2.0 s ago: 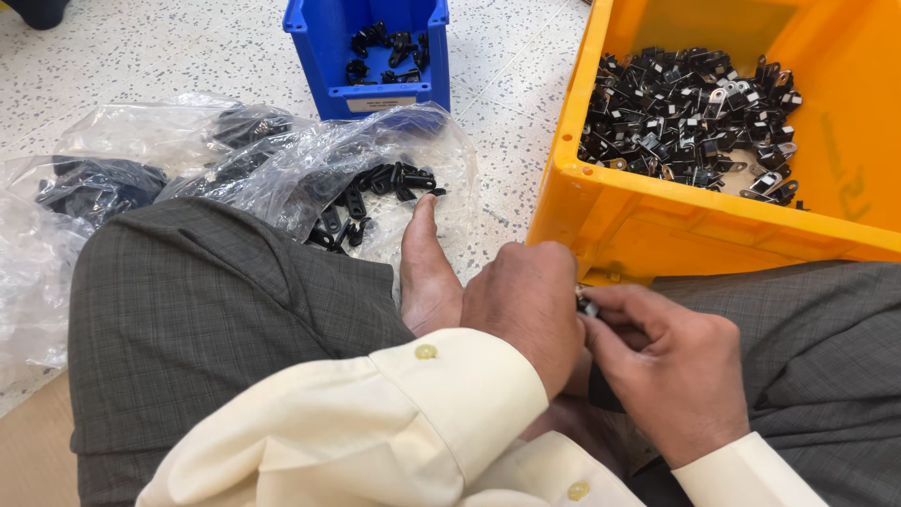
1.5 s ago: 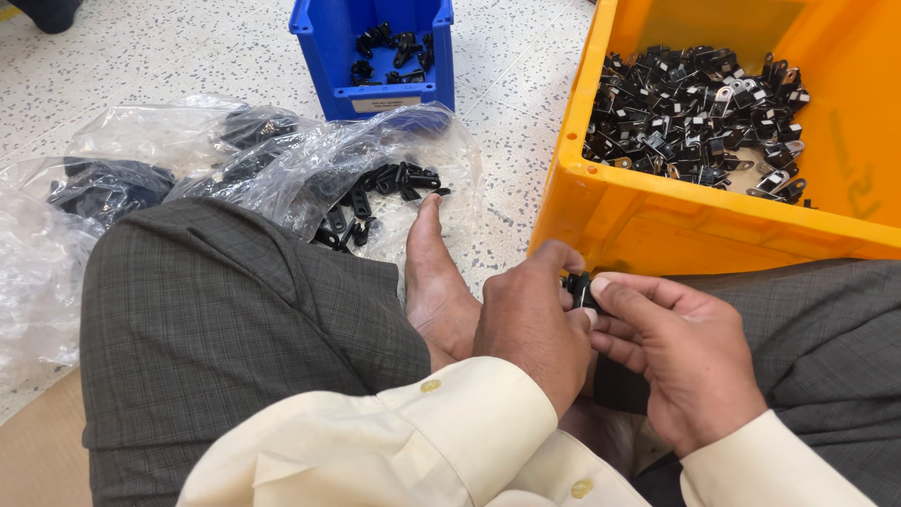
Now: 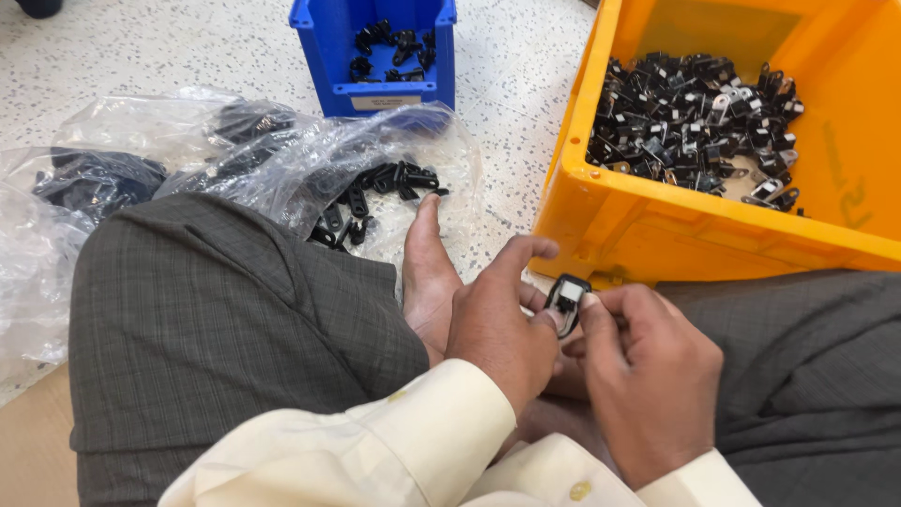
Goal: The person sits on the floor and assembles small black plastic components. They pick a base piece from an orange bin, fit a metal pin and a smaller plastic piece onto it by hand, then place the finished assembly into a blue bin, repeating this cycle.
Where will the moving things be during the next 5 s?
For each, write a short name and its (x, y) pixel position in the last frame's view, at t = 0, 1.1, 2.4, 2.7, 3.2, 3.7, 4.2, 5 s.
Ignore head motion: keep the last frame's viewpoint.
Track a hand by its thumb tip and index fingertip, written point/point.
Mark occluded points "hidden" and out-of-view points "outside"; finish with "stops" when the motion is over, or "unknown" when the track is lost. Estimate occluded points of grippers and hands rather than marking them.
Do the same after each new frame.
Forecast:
black clip assembly with metal bracket: (566, 303) (564, 293) (570, 294) (546, 288) (549, 298) (432, 3) hidden hidden
left hand: (553, 317)/(557, 256) (577, 295)/(552, 278) (553, 288)/(553, 298) (537, 289)/(527, 293) (514, 277)/(533, 292) (368, 222)/(375, 216) (362, 216)/(358, 200) (556, 252)/(554, 220)
right hand: (595, 305)/(596, 308) (608, 292)/(598, 297) (582, 303)/(567, 314) (557, 323)/(555, 305) (583, 280)/(571, 282) (538, 16)/(535, 10) (640, 215)/(642, 213) (741, 235)/(712, 253)

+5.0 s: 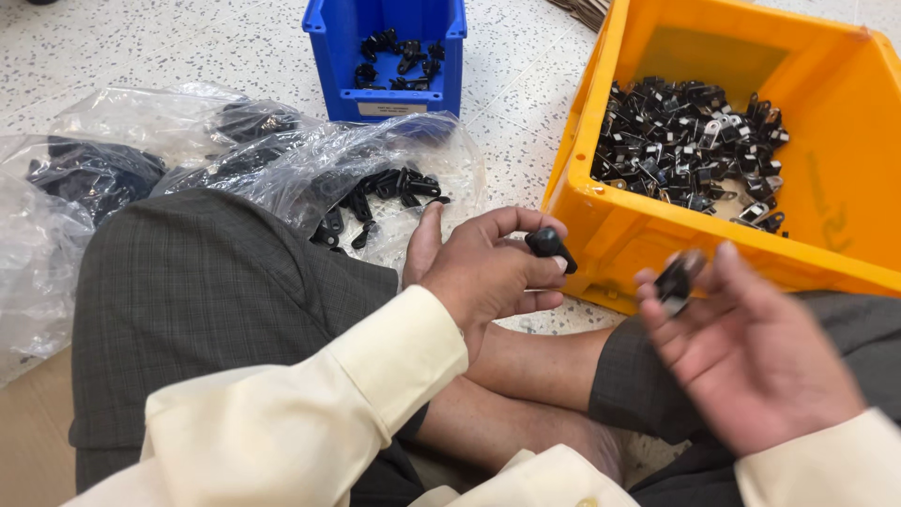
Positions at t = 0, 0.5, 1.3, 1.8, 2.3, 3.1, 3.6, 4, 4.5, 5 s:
black oval plastic piece: (550, 248) (584, 305) (579, 325) (576, 343) (573, 344) (573, 341) (568, 325) (562, 323) (559, 327) (540, 328)
black base with metal bracket: (677, 282) (618, 338) (618, 347) (616, 339) (615, 334) (584, 347) (579, 326) (574, 329) (572, 331) (551, 322)
left hand: (556, 263)/(555, 233) (591, 331)/(590, 298) (577, 318)/(574, 302) (566, 335)/(561, 320) (561, 323)/(554, 325) (562, 339)/(562, 329) (572, 338)/(579, 304) (558, 336)/(542, 298) (555, 337)/(551, 310) (539, 353)/(528, 306)
right hand: (732, 255)/(704, 272) (641, 325)/(631, 313) (615, 363)/(616, 319) (611, 360)/(618, 325) (618, 355)/(620, 322) (584, 357)/(590, 331) (595, 332)/(586, 319) (595, 329)/(583, 324) (590, 327)/(581, 322) (580, 331)/(576, 315)

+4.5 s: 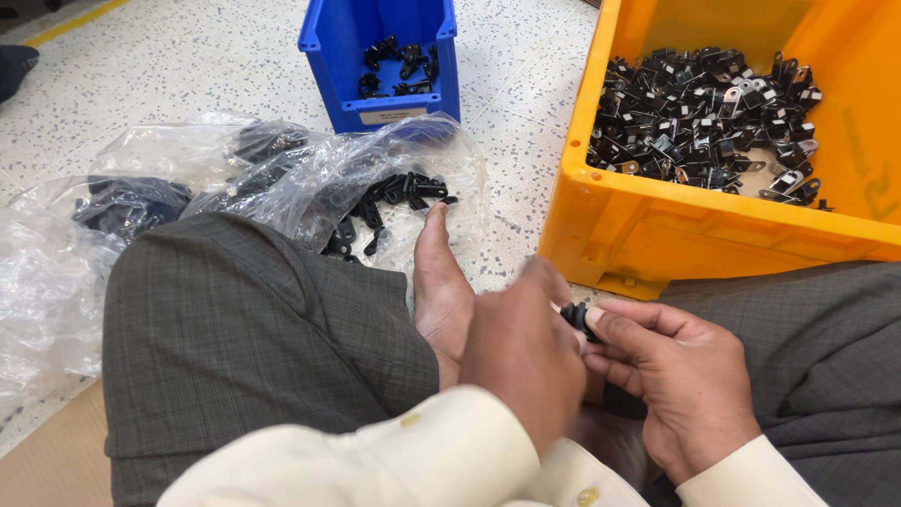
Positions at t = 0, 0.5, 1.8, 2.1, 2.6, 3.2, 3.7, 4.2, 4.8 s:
black oval plastic piece: (573, 318) (554, 320) (558, 335) (562, 333) (564, 336) (560, 336) (557, 327) (548, 318) (550, 306)
black base with metal bracket: (587, 321) (565, 313) (566, 327) (566, 327) (573, 324) (567, 327) (563, 318) (549, 309) (547, 300)
left hand: (567, 329)/(561, 301) (555, 346)/(540, 299) (555, 350)/(549, 311) (564, 353)/(560, 303) (563, 354)/(562, 312) (555, 358)/(560, 315) (547, 343)/(537, 308) (554, 338)/(540, 308) (568, 323)/(539, 289)
right hand: (607, 316)/(598, 311) (595, 321)/(592, 305) (592, 327)/(586, 333) (587, 335)/(591, 337) (612, 325)/(598, 337) (593, 348)/(595, 347) (600, 332)/(583, 337) (577, 338)/(560, 344) (594, 331)/(581, 337)

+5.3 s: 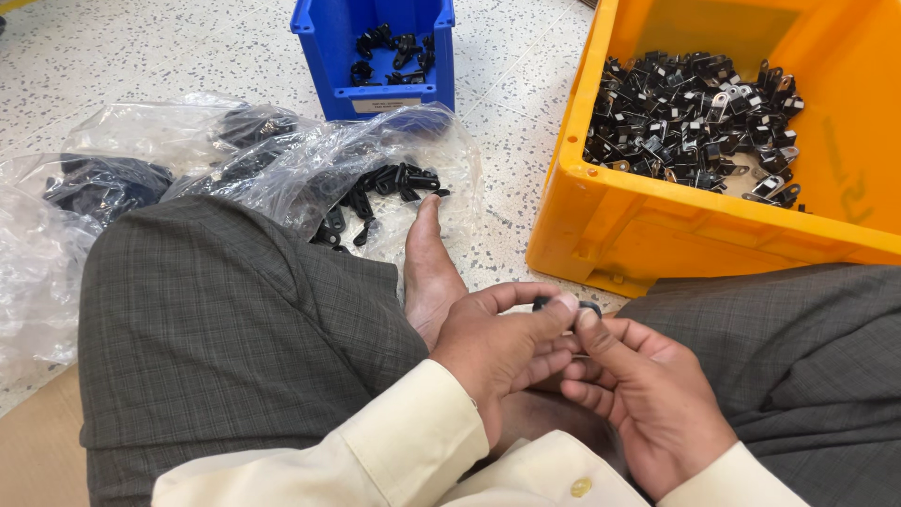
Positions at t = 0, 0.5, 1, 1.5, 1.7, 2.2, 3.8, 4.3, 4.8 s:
black oval plastic piece: (570, 306) (559, 297) (552, 296) (565, 305) (567, 310) (565, 311) hidden hidden hidden
black oval plastic piece: hidden hidden hidden hidden hidden hidden hidden (428, 201) (558, 217)
left hand: (565, 308)/(555, 297) (546, 301)/(535, 299) (549, 298)/(542, 294) (545, 296)/(546, 313) (550, 302)/(549, 312) (543, 310)/(548, 323) (364, 229)/(373, 216) (433, 180)/(421, 201) (537, 191)/(558, 192)
right hand: (594, 320)/(579, 331) (581, 319)/(575, 318) (566, 328)/(561, 327) (583, 304)/(577, 305) (577, 318)/(581, 303) (569, 328)/(586, 309) (463, 189)/(436, 197) (643, 151)/(641, 149) (789, 101)/(760, 115)

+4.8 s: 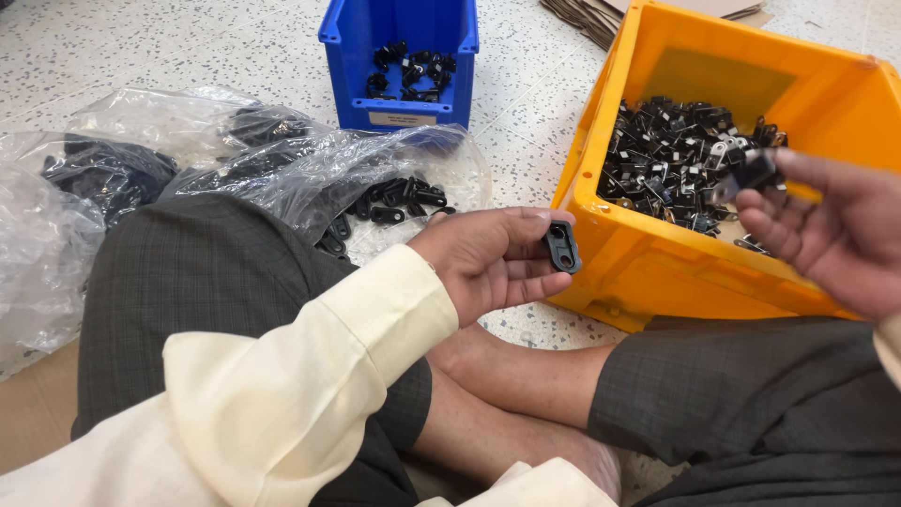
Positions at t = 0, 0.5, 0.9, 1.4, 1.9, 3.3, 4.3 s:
black oval plastic piece: (562, 246) (583, 338) (582, 372) (573, 382) (577, 377) (558, 355) (569, 336)
black base with metal bracket: (750, 173) (626, 325) (604, 354) (599, 359) (592, 360) (567, 358) (574, 319)
left hand: (544, 220)/(564, 223) (570, 313)/(576, 305) (576, 357)/(571, 348) (557, 363)/(552, 365) (554, 346)/(556, 355) (543, 371)/(542, 342) (573, 343)/(563, 301)
right hand: (784, 159)/(756, 169) (650, 334)/(642, 319) (603, 359)/(613, 341) (598, 368)/(617, 344) (588, 373)/(604, 351) (584, 348)/(582, 342) (597, 320)/(583, 330)

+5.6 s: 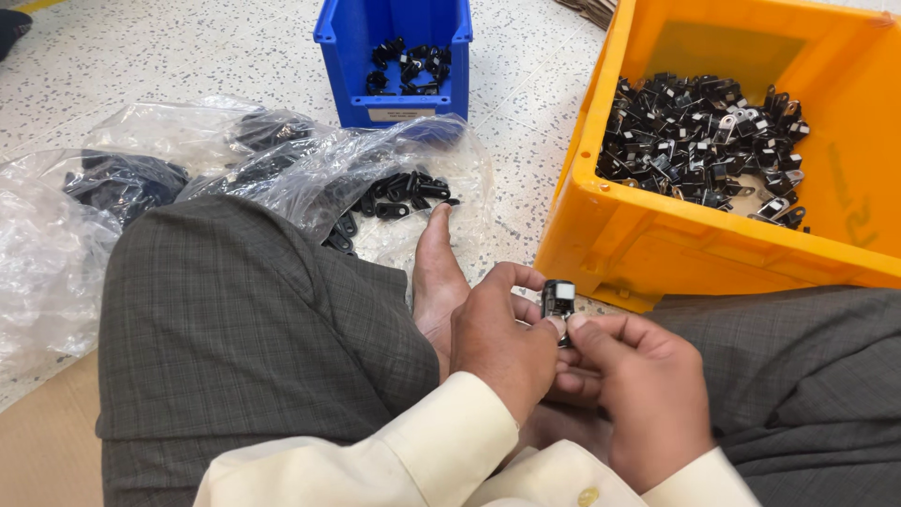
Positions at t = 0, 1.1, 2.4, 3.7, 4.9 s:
black oval plastic piece: (555, 314) (561, 297) (561, 292) (562, 290) (541, 299)
black base with metal bracket: (560, 301) (564, 298) (569, 293) (564, 289) (541, 298)
left hand: (552, 322)/(542, 284) (574, 306)/(541, 285) (557, 287)/(546, 278) (541, 286)/(541, 302) (536, 291)/(540, 317)
right hand: (581, 321)/(571, 327) (605, 305)/(596, 309) (583, 301)/(575, 301) (572, 297)/(559, 309) (580, 309)/(559, 308)

